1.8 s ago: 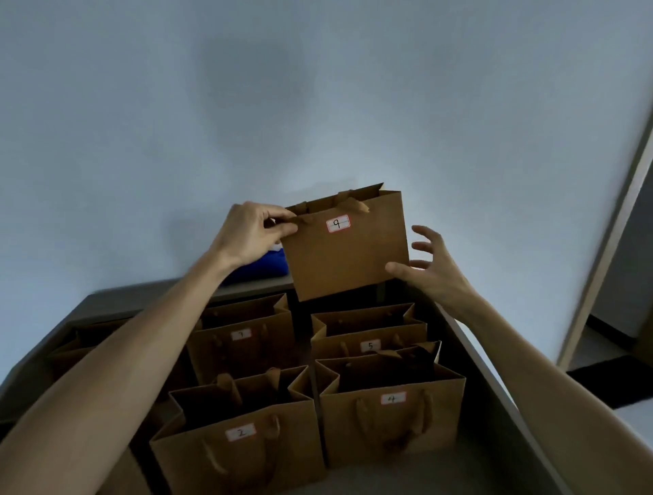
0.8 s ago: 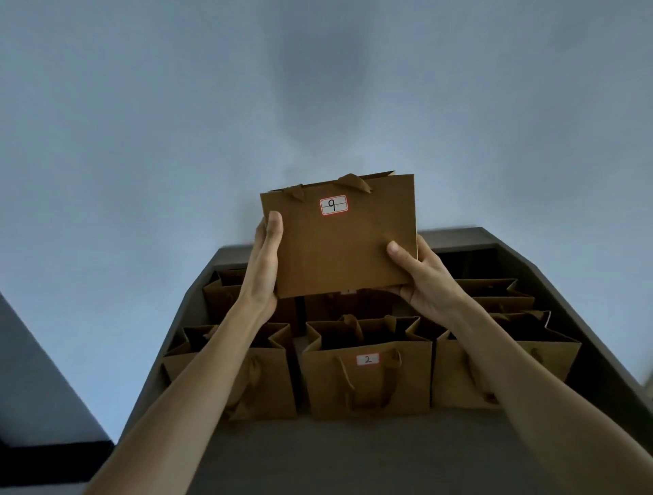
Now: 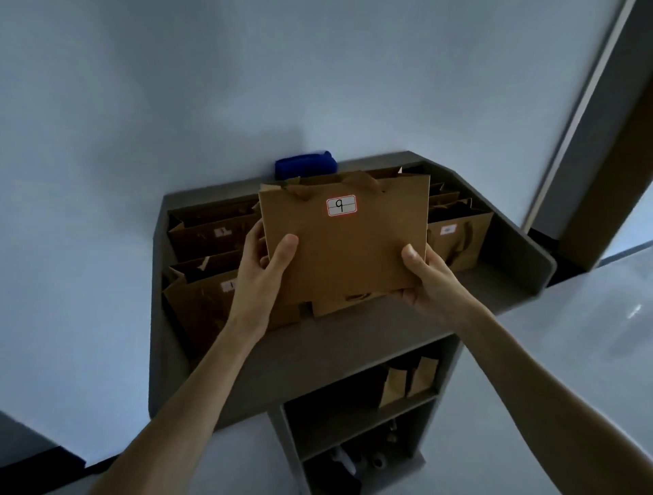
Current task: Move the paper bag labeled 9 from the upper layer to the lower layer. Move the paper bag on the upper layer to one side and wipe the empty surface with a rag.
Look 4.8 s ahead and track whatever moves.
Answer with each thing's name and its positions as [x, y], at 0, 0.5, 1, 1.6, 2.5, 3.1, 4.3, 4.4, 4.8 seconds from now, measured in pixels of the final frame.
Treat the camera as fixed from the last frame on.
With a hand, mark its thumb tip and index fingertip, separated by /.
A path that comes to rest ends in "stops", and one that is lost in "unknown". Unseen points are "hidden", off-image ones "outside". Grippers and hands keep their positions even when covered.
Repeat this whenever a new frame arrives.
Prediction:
brown paper bag labeled 9: [345, 239] [430, 327] [456, 414] [390, 430] [358, 403] [355, 376] [370, 394] stops
left hand: [299, 240]/[272, 217] [386, 325]/[356, 300] [427, 422]/[390, 386] [357, 414]/[351, 406] [331, 398]/[329, 382] [337, 377]/[333, 365] [380, 358]/[382, 356] [378, 336]/[380, 333] [342, 271]/[347, 265]
right hand: [399, 247]/[391, 231] [506, 318]/[463, 318] [500, 401]/[475, 394] [427, 446]/[416, 422] [388, 434]/[394, 422] [373, 413]/[366, 401] [473, 339]/[472, 332] [476, 309]/[474, 301] [435, 229]/[430, 222]

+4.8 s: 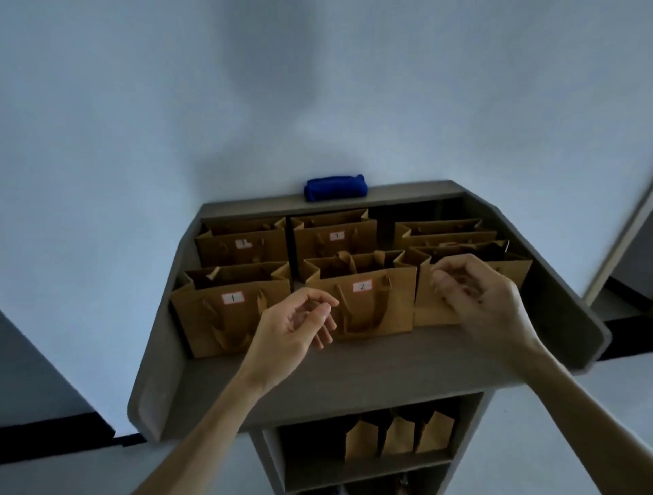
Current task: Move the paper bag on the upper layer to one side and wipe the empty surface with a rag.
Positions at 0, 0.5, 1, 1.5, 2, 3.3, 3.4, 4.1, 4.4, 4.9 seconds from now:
brown paper bag labeled 2: [362, 295] [362, 295] [357, 294] [353, 272] [352, 272] [234, 250] [234, 249] [253, 250] [257, 244] [257, 244]
left hand: [326, 309]/[335, 303] [286, 242]/[291, 236] [286, 247]/[291, 250] [285, 251]/[291, 247] [307, 249]/[314, 248] [202, 253]/[206, 252] [208, 248]/[211, 245] [239, 239]/[234, 221] stops
right hand: [438, 279]/[432, 270] [355, 279]/[354, 266] [345, 271]/[338, 268] [343, 249]/[335, 249] [369, 252]/[363, 252] [258, 254]/[251, 255] [257, 252]/[250, 253] [284, 247]/[271, 242] [274, 221]/[268, 219] [273, 227]/[265, 229]

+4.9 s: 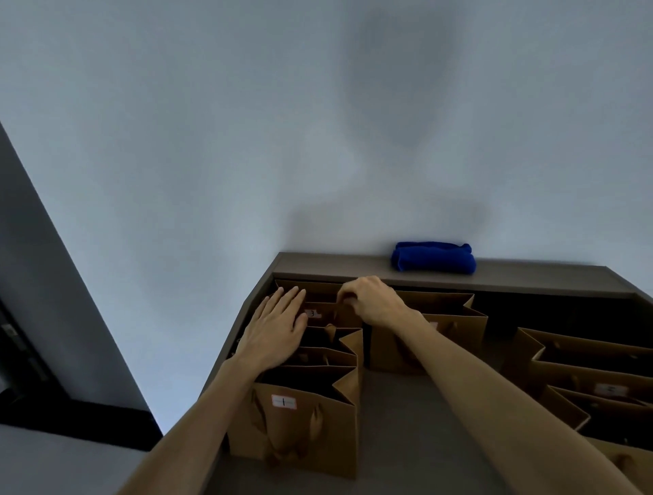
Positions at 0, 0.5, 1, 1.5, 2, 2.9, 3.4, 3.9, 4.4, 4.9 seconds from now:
brown paper bag labeled 4: [602, 437] [602, 437] [602, 437] [602, 437] [602, 437] [602, 437] [602, 437] outside [556, 459] [430, 424]
brown paper bag labeled 5: [587, 369] [587, 369] [587, 369] [601, 376] [555, 372] [444, 379] [475, 360] stops
left hand: [304, 310]/[303, 285] [311, 309]/[317, 307] [488, 326]/[497, 320] [557, 355]/[559, 349] [516, 338]/[519, 336] [409, 340]/[406, 333] [535, 362]/[540, 355] [599, 377]/[603, 379] [504, 369]/[510, 370] [396, 350]/[406, 351]
right hand: [346, 297]/[336, 297] [402, 305]/[390, 302] [606, 344]/[589, 340] outside [634, 363]/[622, 362] [501, 348]/[488, 338] [624, 394]/[611, 387] outside [582, 384]/[568, 385] [460, 362]/[447, 358]

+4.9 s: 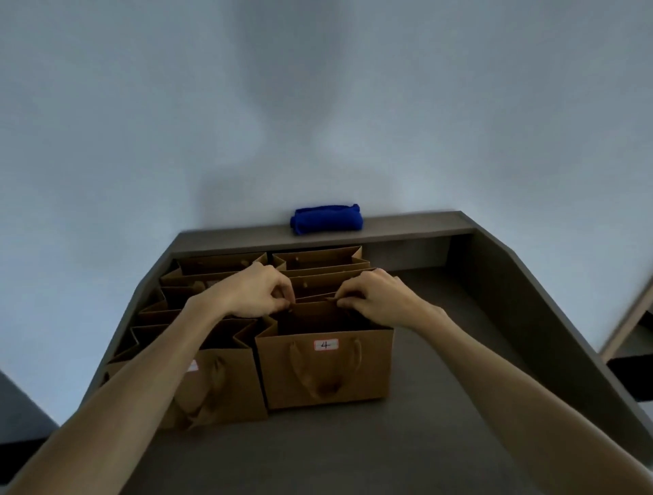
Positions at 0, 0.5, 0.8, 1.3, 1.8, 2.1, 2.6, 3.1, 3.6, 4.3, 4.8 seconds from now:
blue rag: [326, 219] [326, 219] [326, 219] [316, 221] [351, 228] [425, 267] [426, 367] [439, 352] [447, 350] [401, 293] [428, 333]
left hand: [288, 301]/[298, 301] [351, 288]/[345, 268] [348, 288]/[346, 274] [346, 290]/[344, 279] [350, 282]/[350, 267] [382, 274]/[378, 257] [384, 275]/[380, 264] [386, 276]/[385, 277] [384, 274]/[385, 262] [381, 273]/[377, 259] [380, 270]/[378, 259]
right hand: [341, 301]/[332, 300] [374, 276]/[367, 276] [368, 243]/[360, 239] [317, 233]/[313, 213] [356, 231]/[353, 215] [422, 265]/[425, 250] [416, 385]/[409, 350] [416, 357]/[404, 329] [420, 361]/[412, 334] [388, 292]/[383, 280] [406, 338]/[399, 315]

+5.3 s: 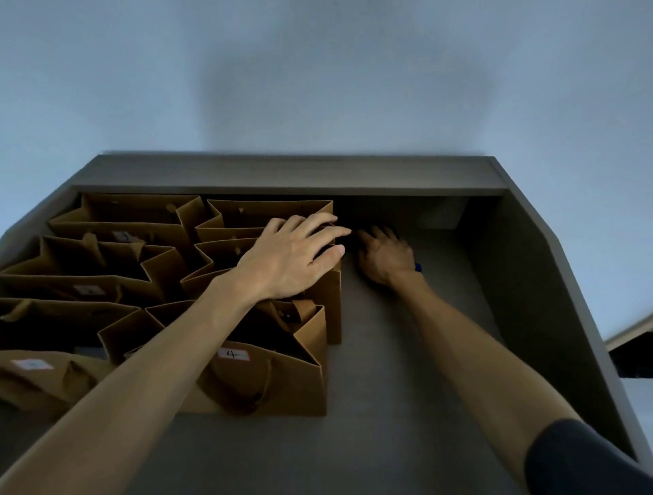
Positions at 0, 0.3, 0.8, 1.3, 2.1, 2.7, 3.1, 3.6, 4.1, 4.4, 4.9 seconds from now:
blue rag: [382, 252] [439, 248] [397, 264] [465, 367] [444, 326] [429, 292] [458, 404] [278, 493] [286, 484] [361, 483] [233, 494]
left hand: [340, 245]/[350, 226] [340, 245]/[348, 227] [341, 245]/[349, 229] [342, 243]/[348, 233] [342, 243]/[348, 236] [342, 244]/[348, 240] [343, 244]/[344, 215] [293, 277]/[298, 234] stops
right hand: [358, 249]/[357, 227] [428, 248]/[428, 226] [386, 266]/[379, 245] [441, 377]/[439, 341] [429, 334]/[423, 308] [413, 296]/[407, 274] [455, 432]/[446, 384] outside outside/[247, 492] outside/[310, 494] outside

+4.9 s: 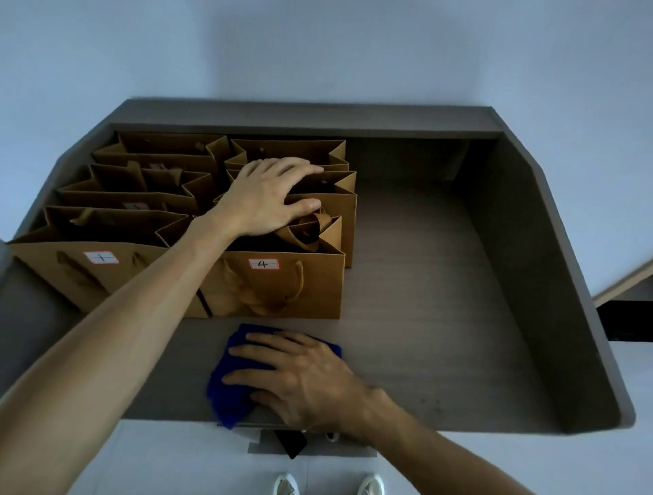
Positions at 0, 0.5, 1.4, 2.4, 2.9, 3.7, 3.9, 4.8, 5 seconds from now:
brown paper bag labeled 4: [265, 272] [265, 272] [276, 266] [439, 268] [445, 274] [451, 270] stops
brown paper bag labeled 5: [301, 201] [301, 201] [293, 190] [445, 193] [432, 193] [450, 200] stops
brown paper bag with number label: [288, 154] [288, 154] [296, 155] [449, 158] [443, 156] [435, 162] stops
blue rag: [265, 371] [322, 367] [322, 367] [322, 367] [322, 367] [306, 371] [297, 360] [291, 326] [304, 292]
left hand: [316, 197]/[319, 163] [303, 176]/[309, 154] [280, 173]/[287, 171] [444, 169]/[448, 168] [413, 159]/[417, 154] [208, 159]/[214, 147] [210, 164]/[209, 138] [221, 165]/[224, 146] [223, 165]/[225, 151]
right hand: [253, 392]/[230, 365] [309, 252]/[296, 242] [306, 194]/[307, 198] [484, 202]/[483, 200] [443, 201]/[440, 189] [273, 407]/[256, 364] [252, 382]/[245, 352] [250, 336]/[255, 307] [272, 296]/[273, 270]

